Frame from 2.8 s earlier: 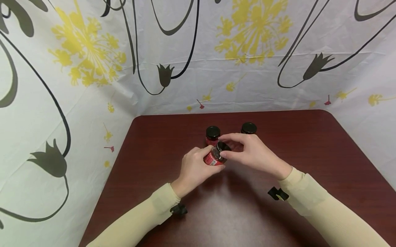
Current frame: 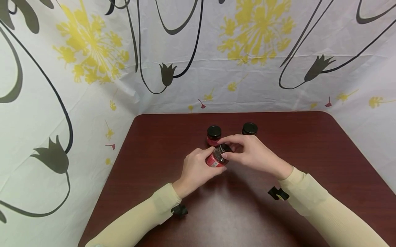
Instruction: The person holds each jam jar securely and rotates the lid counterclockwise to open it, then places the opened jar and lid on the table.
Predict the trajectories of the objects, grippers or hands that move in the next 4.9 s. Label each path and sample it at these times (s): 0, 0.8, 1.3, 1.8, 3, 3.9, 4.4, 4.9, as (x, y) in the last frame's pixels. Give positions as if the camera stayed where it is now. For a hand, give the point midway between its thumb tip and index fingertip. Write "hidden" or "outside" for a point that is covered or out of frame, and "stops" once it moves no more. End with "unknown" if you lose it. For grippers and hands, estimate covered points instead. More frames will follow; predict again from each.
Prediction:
glass jam jar with red label: (216, 158) (216, 159) (215, 157) (215, 157) (213, 155) (211, 155) (209, 154) (207, 152)
black jar lid with white underside: (225, 150) (225, 150) (226, 149) (228, 148) (235, 150) (239, 151) (241, 153) (243, 158)
left hand: (225, 160) (225, 159) (224, 158) (222, 158) (219, 157) (217, 156) (215, 155) (213, 153)
right hand: (226, 150) (226, 150) (228, 150) (229, 150) (235, 152) (240, 153) (242, 154) (245, 157)

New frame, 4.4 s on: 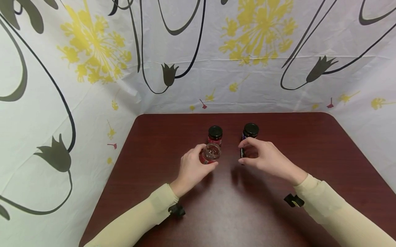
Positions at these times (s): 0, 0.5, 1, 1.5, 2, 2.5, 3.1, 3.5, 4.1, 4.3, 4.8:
glass jam jar with red label: (210, 154) (209, 152) (207, 152) (204, 152) (200, 149) (196, 145) (192, 142) (190, 140) (186, 138) stops
black jar lid with white underside: (242, 154) (244, 159) (245, 161) (249, 162) (253, 164) (258, 168) (264, 170) (267, 169) (273, 169) (276, 169) (279, 169)
left hand: (216, 155) (214, 153) (213, 153) (210, 152) (207, 150) (203, 146) (199, 143) (197, 141) (193, 139) stops
right hand: (243, 155) (246, 158) (250, 160) (256, 163) (261, 165) (265, 169) (272, 172) (276, 173) (282, 173) (284, 173) (287, 173)

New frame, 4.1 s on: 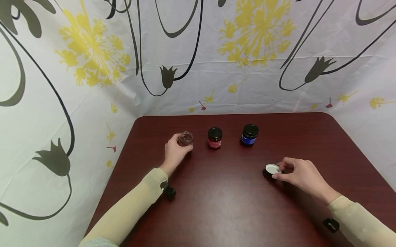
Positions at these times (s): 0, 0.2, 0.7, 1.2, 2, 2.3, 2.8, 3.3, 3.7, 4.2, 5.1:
black jar lid with white underside: (273, 169) (276, 170) (278, 170) (281, 169) (288, 165) stops
left hand: (192, 141) (191, 141) (190, 140) (188, 138) (187, 138) (187, 138) (187, 138) (187, 138) (187, 138) (186, 137) (184, 132)
right hand: (282, 174) (284, 174) (287, 174) (290, 173) (296, 171) (297, 170) (296, 170) (293, 168) (293, 167) (293, 167) (292, 157)

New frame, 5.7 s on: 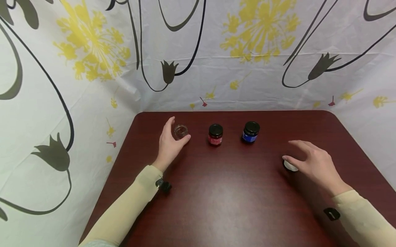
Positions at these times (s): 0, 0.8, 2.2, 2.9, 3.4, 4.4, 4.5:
left hand: (185, 126) (196, 127) (212, 135) (213, 135) (213, 135) (217, 136) (217, 136)
right hand: (291, 151) (289, 148) (277, 143) (272, 142) (267, 142) (262, 142) (261, 142)

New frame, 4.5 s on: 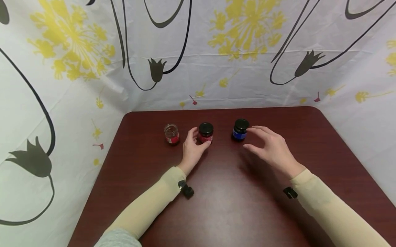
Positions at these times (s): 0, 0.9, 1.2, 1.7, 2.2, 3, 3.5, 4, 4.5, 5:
right hand: (250, 139) (242, 137) (240, 137) (236, 137) (232, 137) (231, 137) (228, 136) stops

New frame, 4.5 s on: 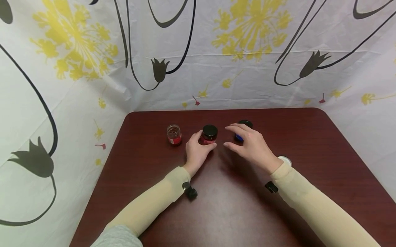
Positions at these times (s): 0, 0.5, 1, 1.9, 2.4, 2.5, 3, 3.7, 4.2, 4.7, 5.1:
jam jar with pink label: (209, 138) (209, 140) (210, 142) (212, 146) (213, 146) (214, 147) (214, 148) (212, 148) (213, 149) stops
black jar lid: (210, 130) (212, 133) (214, 136) (218, 139) (219, 140) (220, 140) (220, 141) (218, 141) (219, 141) stops
left hand: (214, 136) (215, 139) (215, 142) (218, 145) (221, 146) (221, 147) (222, 148) (219, 148) (221, 149) (223, 154) (222, 153)
right hand: (229, 137) (229, 137) (227, 137) (226, 139) (226, 140) (226, 140) (224, 141) (221, 142) (221, 142) (223, 145) (222, 146)

